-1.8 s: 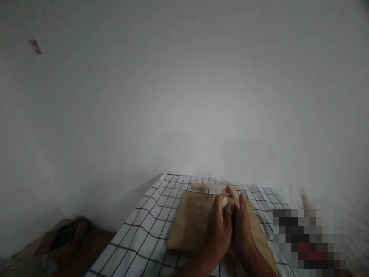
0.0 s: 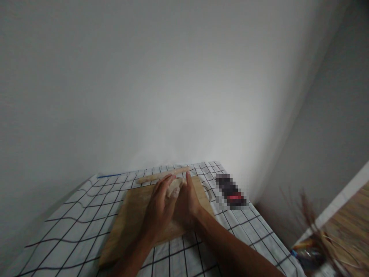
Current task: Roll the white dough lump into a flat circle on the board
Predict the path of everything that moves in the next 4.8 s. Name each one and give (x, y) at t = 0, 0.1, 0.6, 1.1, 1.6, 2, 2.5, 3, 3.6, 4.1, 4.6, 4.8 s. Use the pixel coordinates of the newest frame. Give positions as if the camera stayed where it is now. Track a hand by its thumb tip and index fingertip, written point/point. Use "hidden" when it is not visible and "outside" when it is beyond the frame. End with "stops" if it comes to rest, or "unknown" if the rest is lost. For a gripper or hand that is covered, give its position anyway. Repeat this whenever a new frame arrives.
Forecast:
white dough lump: (175, 188) (173, 187) (151, 190) (158, 191) (166, 192) (170, 185) (173, 184) (173, 189) (176, 188) (168, 188) stops
left hand: (178, 190)/(178, 179) (178, 189)/(175, 177) (161, 182)/(157, 180) unknown
right hand: (190, 171)/(165, 182) (189, 171)/(164, 182) (173, 179)/(168, 182) (170, 188)/(167, 179) (158, 212)/(166, 175) (164, 197)/(172, 173) (170, 189)/(168, 187) (183, 178)/(168, 197) (184, 174)/(168, 187) (176, 180)/(163, 176) (172, 185)/(165, 177) (166, 189)/(164, 179)

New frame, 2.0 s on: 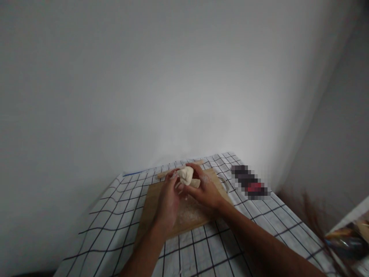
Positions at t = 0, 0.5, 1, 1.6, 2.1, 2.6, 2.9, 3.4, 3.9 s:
white dough lump: (186, 176) (188, 175) (189, 180) (191, 179) (184, 179) (184, 177) (185, 178) (178, 177) (183, 182)
right hand: (182, 187)/(186, 165) (186, 180)/(184, 178) (197, 169)/(185, 188) (198, 165)/(184, 178) (191, 171)/(178, 168) (188, 176)/(180, 169) (182, 180)/(180, 170) (189, 172)/(174, 167) (187, 176)/(192, 161)

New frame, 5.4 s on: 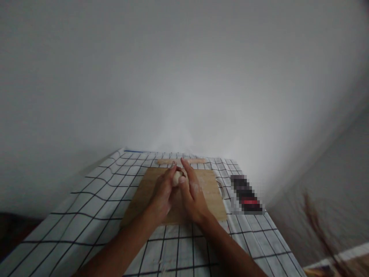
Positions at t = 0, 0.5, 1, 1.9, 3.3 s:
white dough lump: (178, 178) (172, 182) (200, 182) (201, 184) (174, 186)
left hand: (178, 166)/(181, 170) (168, 167)/(176, 173) (181, 167)/(198, 174) (183, 167)/(188, 169) unknown
right hand: (182, 180)/(182, 162) (177, 183)/(174, 168) (205, 163)/(200, 164) (211, 161)/(203, 174) (181, 178)/(176, 168)

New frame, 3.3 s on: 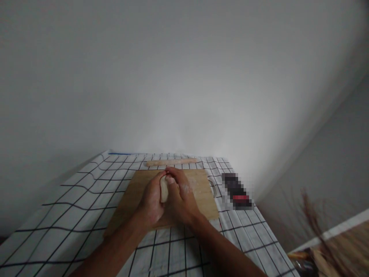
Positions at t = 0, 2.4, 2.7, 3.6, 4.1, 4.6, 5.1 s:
white dough lump: (164, 189) hidden (176, 194) (177, 184) (169, 178) (161, 173) (167, 184)
right hand: (172, 180)/(167, 169) (186, 174)/(183, 159) (194, 170)/(182, 162) (182, 172)/(172, 186) unknown

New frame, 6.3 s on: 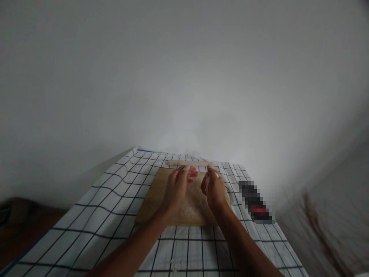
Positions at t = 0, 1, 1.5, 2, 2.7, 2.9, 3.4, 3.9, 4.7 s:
white dough lump: (208, 185) (185, 183) (189, 178) (185, 182) (187, 179) (187, 179) (196, 186) (198, 184) hidden
wooden rolling pin: (190, 163) (190, 163) (190, 163) (190, 163) (190, 163) (190, 163) (190, 164) (224, 156) (225, 159)
left hand: (188, 167)/(196, 171) (189, 165)/(188, 174) (189, 167)/(193, 169) (193, 172)/(191, 167) unknown
right hand: (211, 164)/(209, 179) (203, 172)/(194, 173) (206, 173)/(200, 168) (209, 171)/(203, 168) (219, 168)/(213, 167) (218, 165)/(214, 163) (201, 162)/(202, 157) (222, 169)/(218, 168) (223, 172)/(219, 170)

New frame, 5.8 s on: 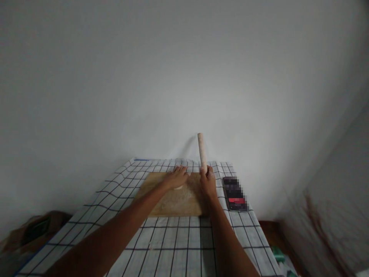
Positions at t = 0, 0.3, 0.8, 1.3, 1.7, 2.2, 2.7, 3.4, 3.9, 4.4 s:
wooden rolling pin: (203, 158) (201, 160) (199, 160) (202, 159) (204, 152) (169, 186) (177, 185) (169, 194) (174, 188) (175, 192)
left hand: (189, 175)/(189, 171) (180, 175)/(184, 172) (181, 187)/(183, 183) (181, 190)/(186, 179) (179, 193)/(182, 181) (158, 165)/(164, 164) (166, 178)/(172, 173) (165, 188)/(170, 184) (166, 184)/(171, 177) (170, 186)/(173, 177)
right hand: (203, 169)/(202, 169) (203, 170)/(202, 171) (203, 170)/(203, 171) (202, 172)/(206, 173) (206, 162)/(208, 165) (186, 177)/(199, 187) (193, 180)/(198, 186) (190, 189)/(195, 196) (191, 176)/(195, 181) (195, 186)/(192, 182)

